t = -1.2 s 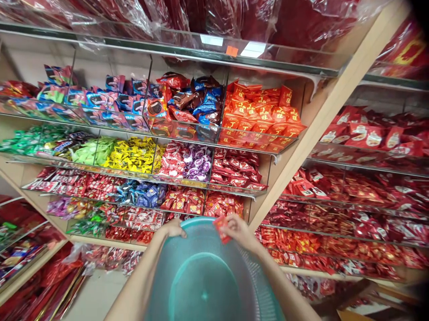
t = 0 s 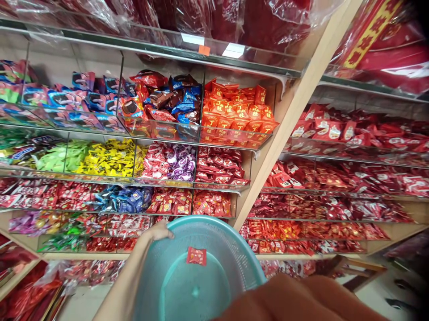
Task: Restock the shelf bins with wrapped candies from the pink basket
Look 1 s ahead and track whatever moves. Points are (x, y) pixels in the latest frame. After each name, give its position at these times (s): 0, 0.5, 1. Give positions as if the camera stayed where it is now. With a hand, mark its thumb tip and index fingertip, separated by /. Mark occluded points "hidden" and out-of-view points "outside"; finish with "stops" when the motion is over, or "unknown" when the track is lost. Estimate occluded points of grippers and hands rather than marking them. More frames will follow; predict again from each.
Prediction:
teal plastic basket: (198, 275) (194, 269) (190, 262)
left hand: (173, 237)/(175, 235) (170, 238)/(173, 236) (165, 239)/(166, 238)

